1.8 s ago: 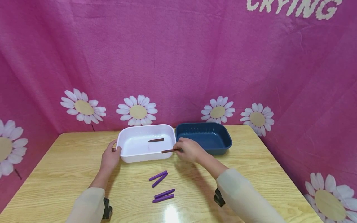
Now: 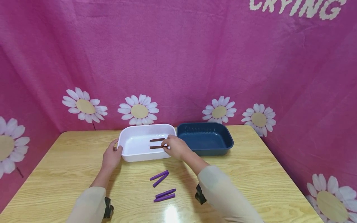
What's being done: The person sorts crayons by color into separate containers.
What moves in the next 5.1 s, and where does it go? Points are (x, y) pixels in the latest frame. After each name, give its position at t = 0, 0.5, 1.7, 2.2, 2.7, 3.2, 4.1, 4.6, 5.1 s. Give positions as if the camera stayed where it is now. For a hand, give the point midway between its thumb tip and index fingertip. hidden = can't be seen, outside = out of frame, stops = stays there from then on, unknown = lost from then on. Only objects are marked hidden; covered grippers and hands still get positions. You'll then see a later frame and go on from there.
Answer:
left hand: (124, 141) (123, 141) (123, 141) (124, 141) (124, 141) (124, 141) (123, 142) (123, 145) (126, 152)
right hand: (165, 146) (165, 145) (166, 145) (165, 145) (164, 142) (171, 139) (194, 135) (211, 132) (227, 132)

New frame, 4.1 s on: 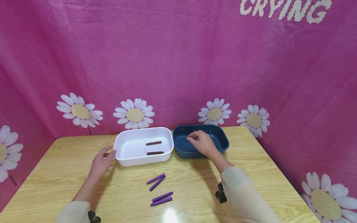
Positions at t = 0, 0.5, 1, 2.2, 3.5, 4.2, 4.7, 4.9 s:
purple crayon: (162, 202) (162, 202) (162, 202) (162, 202) (163, 201) (164, 198) (165, 182) (165, 176)
left hand: (119, 146) (119, 148) (122, 156) (164, 199) (163, 199) (164, 195) (165, 181) (165, 175)
right hand: (190, 137) (207, 134) (222, 133) (225, 138) stops

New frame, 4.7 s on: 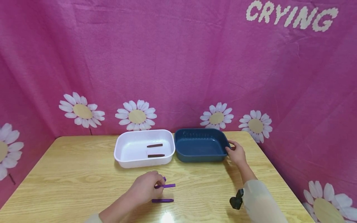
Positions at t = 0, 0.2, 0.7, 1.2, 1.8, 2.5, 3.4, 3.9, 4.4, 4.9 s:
purple crayon: (166, 186) (166, 179) (167, 168) (172, 157) (179, 151) (184, 149) (190, 149) hidden hidden hidden
left hand: (166, 185) (166, 178) (168, 168) (174, 157) (180, 152) (185, 148) (191, 148) (190, 149) (188, 149) (182, 152)

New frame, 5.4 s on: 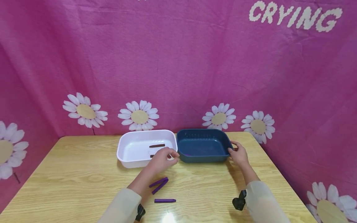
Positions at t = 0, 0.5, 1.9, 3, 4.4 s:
purple crayon: (165, 201) (165, 201) (168, 200) (167, 200) (168, 192)
left hand: (181, 157) (177, 167) (168, 196) (166, 199) (168, 192)

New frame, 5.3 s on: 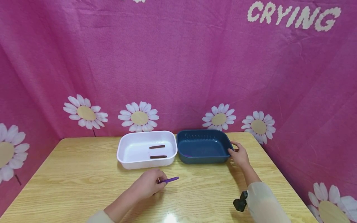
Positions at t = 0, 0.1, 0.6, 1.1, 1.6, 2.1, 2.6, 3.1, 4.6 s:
purple crayon: (170, 180) (170, 178) (172, 173) (175, 169) (179, 164) (180, 160) (182, 158) (182, 154) (187, 149)
left hand: (169, 180) (169, 178) (171, 173) (174, 168) (178, 164) (180, 160) (181, 158) (182, 155) (186, 149)

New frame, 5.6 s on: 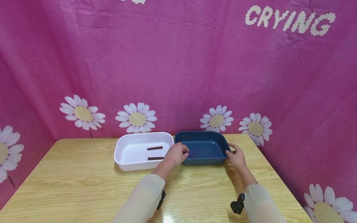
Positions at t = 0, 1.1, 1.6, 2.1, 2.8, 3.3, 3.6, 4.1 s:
left hand: (191, 151) (187, 151) (183, 152) (179, 154) (176, 157) (173, 162) (171, 166) (166, 171)

